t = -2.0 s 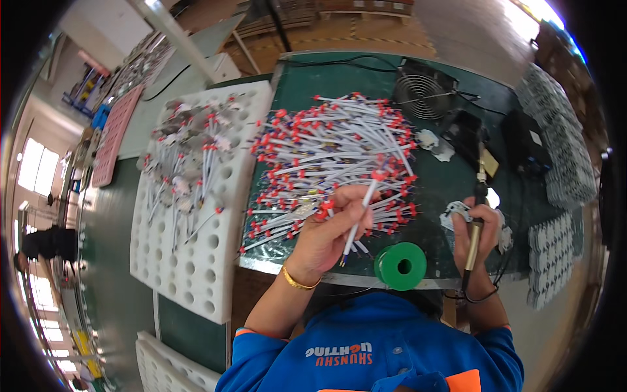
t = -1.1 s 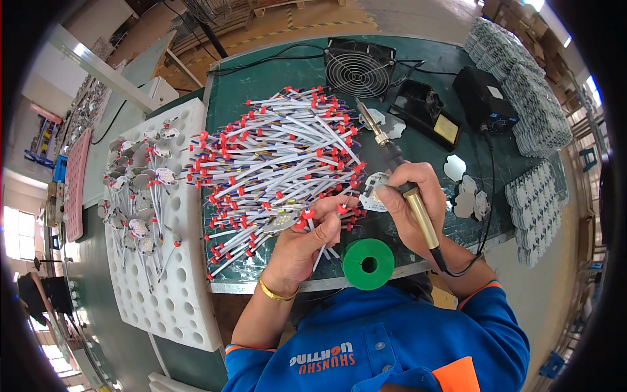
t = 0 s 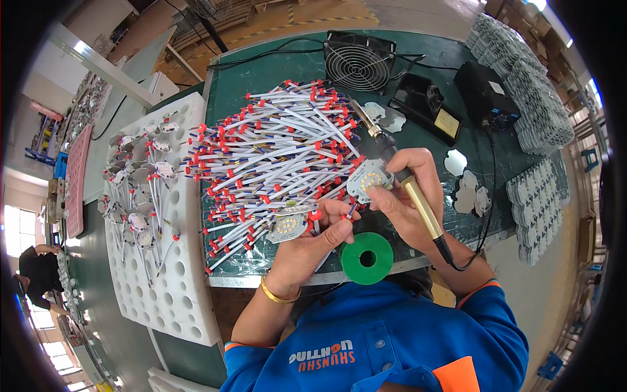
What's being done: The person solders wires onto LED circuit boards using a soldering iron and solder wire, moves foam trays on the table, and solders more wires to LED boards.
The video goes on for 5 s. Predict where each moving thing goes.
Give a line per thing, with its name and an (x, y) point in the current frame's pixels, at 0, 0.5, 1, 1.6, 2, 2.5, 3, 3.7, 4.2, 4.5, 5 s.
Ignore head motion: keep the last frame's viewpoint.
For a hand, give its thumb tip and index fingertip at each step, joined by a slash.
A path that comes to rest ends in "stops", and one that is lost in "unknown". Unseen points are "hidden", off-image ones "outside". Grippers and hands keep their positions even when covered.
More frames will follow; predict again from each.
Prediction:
soldering iron with gold handle: (397, 167) (396, 168) (391, 180) (391, 181) (390, 178) (414, 191) (400, 225) (404, 231) (415, 281) (410, 281) (409, 277)
white LED board: (369, 181) (369, 182) (367, 194) (366, 194) (365, 192) (346, 210) (343, 218) (353, 220) stops
white wire with red grommet: (331, 245) (331, 244) (330, 241) (336, 228) (338, 225) (320, 242) (322, 252) (330, 252) stops
bunch of wired LED boards: (290, 222) (290, 221) (288, 220) (299, 232) (302, 226) (275, 248) (280, 262) (291, 263) (288, 270) stops
left hand: (348, 223)/(350, 212) (349, 221)/(352, 212) (346, 216)/(346, 210) (355, 218)/(348, 209) (356, 214)/(354, 201) (340, 234)/(337, 221) (339, 243)/(335, 234) (348, 244)/(345, 234) (346, 248)/(342, 240) stops
right hand: (371, 192)/(391, 166) (369, 195)/(389, 169) (371, 202)/(388, 184) (371, 204)/(383, 181) (369, 204)/(382, 180) (382, 228)/(399, 201) (364, 262)/(387, 241) (370, 261)/(394, 250) (419, 302)/(416, 298) (413, 293)/(407, 300) (416, 284)/(408, 292)

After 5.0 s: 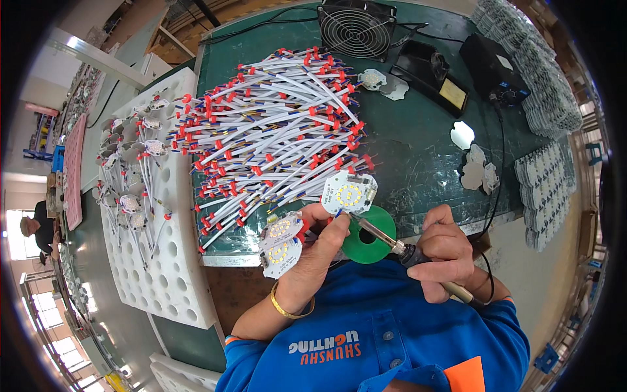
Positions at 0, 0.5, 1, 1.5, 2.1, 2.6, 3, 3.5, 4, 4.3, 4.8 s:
soldering iron with gold handle: (413, 257) (430, 246) (387, 169) (400, 187) (403, 194) (410, 205) (415, 227) (423, 268) (419, 264) (416, 261) (418, 257)
white LED board: (349, 194) (345, 189) (359, 187) (366, 196) (370, 202) (361, 207) (369, 215) stops
white wire with red grommet: (326, 227) (323, 222) (327, 208) (328, 214) (337, 218) (331, 218) (339, 224) stops
bunch of wired LED boards: (281, 245) (277, 236) (294, 225) (274, 213) (295, 234) (291, 245) (306, 259) (317, 264) stops
left hand: (343, 222)/(340, 217) (341, 215)/(336, 215) (347, 204)/(343, 183) (345, 215)/(347, 191) (351, 215)/(353, 198) (344, 218)/(339, 205) (351, 223)/(349, 210) (347, 231)/(352, 213) (352, 227)/(353, 212) stops
right hand: (420, 264)/(412, 274) (444, 260)/(435, 261) (373, 187)/(382, 176) (373, 200)/(388, 195) (374, 205)/(398, 202) (379, 229)/(404, 221) (389, 262)/(405, 250) (425, 282)/(421, 285) (423, 280)/(413, 284) (419, 280)/(410, 280) (427, 269)/(415, 276)

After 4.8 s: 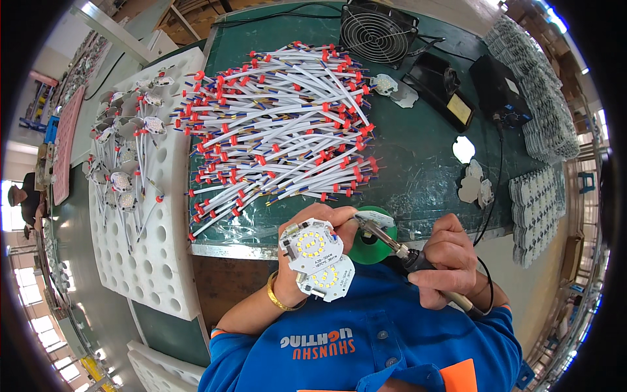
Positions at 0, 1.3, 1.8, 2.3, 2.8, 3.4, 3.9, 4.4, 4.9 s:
soldering iron with gold handle: (416, 261) (401, 179) (389, 179) (402, 178) (424, 138) (420, 144) (422, 154) (430, 174) (370, 217)
white LED board: (373, 219) (374, 203) (361, 202) (347, 196) (94, 217) (100, 192) (99, 191) hidden hidden
white wire with red grommet: (344, 223) (334, 214) (328, 214) (314, 219) (105, 247) (111, 213) (110, 210) hidden hidden
bunch of wired LED boards: (317, 259) (275, 201) (286, 202) (259, 215) (69, 237) (81, 195) (88, 192) (91, 183) (91, 183)
left hand: (353, 227)/(354, 211) (344, 208)/(343, 196) (333, 200)/(340, 195) (306, 193)/(314, 204) (101, 227)/(99, 218) (100, 200)/(94, 195) (103, 202)/(99, 198) (99, 207)/(89, 202) (280, 259)/(267, 205)
right hand: (423, 273)/(414, 279) (383, 205)/(398, 189) (376, 204)/(385, 177) (388, 190)/(399, 171) (421, 160)/(424, 146) (415, 167)/(418, 153) (414, 167)/(415, 157) (414, 190)/(414, 176) (362, 239)/(363, 229)

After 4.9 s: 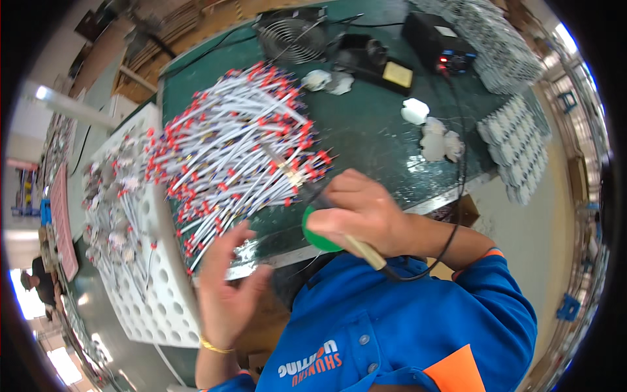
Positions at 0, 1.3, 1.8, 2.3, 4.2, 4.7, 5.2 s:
soldering iron with gold handle: (325, 208) (457, 139) (435, 145) (422, 152) hidden hidden (422, 150)
green solder wire spool: (325, 225) (322, 224) (326, 230) (346, 216) (330, 226) stops
white LED board: (434, 128) (434, 128) (417, 143) hidden hidden hidden (399, 130)
white LED board: (433, 147) (436, 147) (388, 161) hidden hidden hidden hidden
white LED board: (453, 146) hidden (401, 125) hidden hidden hidden hidden
left hand: (262, 269)/(235, 224) (331, 238)/(318, 212) (331, 244)/(320, 216) (348, 236)/(317, 197) outside outside outside
right hand: (327, 231)/(319, 221) (435, 154)/(448, 136) (415, 165)/(423, 150) (408, 149)/(402, 139) unknown

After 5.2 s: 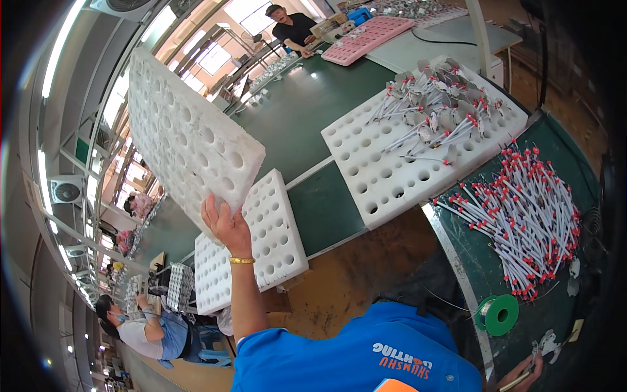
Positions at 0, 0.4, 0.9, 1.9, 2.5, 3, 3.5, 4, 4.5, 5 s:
soldering iron with gold handle: (532, 366) (532, 367) (531, 374) (558, 344) (555, 354) (548, 352) (548, 365) (526, 387) (526, 362) (550, 331)
white foam tray with holes: (186, 142) (231, 138) (249, 125) (184, 368) (310, 351) (256, 345) (255, 308) stops
white LED board: (545, 344) (546, 343) (546, 347) (556, 330) (558, 335) (551, 344) (544, 354) (536, 365) (522, 348) (543, 314)
left hand: (237, 208)/(229, 205) (257, 205)/(250, 199) (258, 201)/(253, 191) (197, 347)/(196, 358) (279, 349)/(285, 349) (234, 324)/(224, 323) (353, 313)/(353, 307) (418, 298)/(426, 296) (499, 262)/(505, 259) (534, 282)/(541, 277)
right hand: (534, 352)/(537, 354) (535, 352)/(537, 355) (529, 355)/(538, 350) (558, 300)/(562, 290) (565, 299)/(569, 290) (535, 329)/(542, 321) (546, 359)/(554, 355) (528, 375)/(536, 377) (518, 358)/(528, 355) (538, 324)/(549, 326)

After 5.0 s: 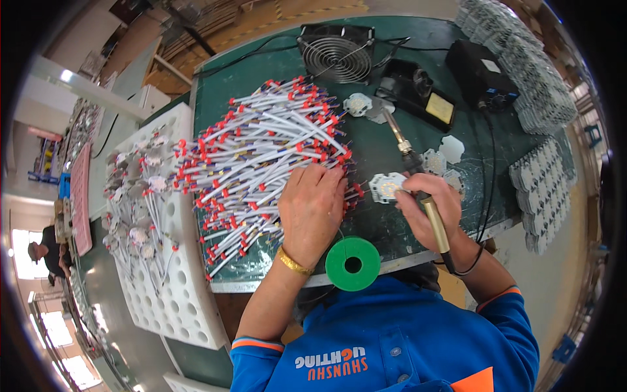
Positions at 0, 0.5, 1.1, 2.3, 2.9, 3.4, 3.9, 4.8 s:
soldering iron with gold handle: (418, 176) (391, 149) (428, 145) (435, 140) (400, 153) (376, 172) (380, 165) (395, 159)
white LED board: (388, 187) (355, 161) (391, 147) (397, 139) (368, 171) (353, 186) (344, 178) (367, 174)
white wire with red grommet: hidden hidden hidden hidden (308, 185) (323, 191) (314, 189) (332, 200)
left hand: (341, 184)/(339, 173) (334, 194)/(339, 183) (344, 188)/(342, 178) (345, 183)/(338, 182) (314, 176)/(312, 151) (343, 189)/(335, 170) (331, 182)/(321, 168) (340, 193)/(346, 181)
right hand: (399, 192)/(409, 183) (367, 170)/(377, 154) (404, 155)/(413, 136) (412, 145)/(420, 129) (381, 171)/(389, 158) (364, 187)/(367, 177) (359, 188)/(369, 174) (377, 169)/(388, 162)

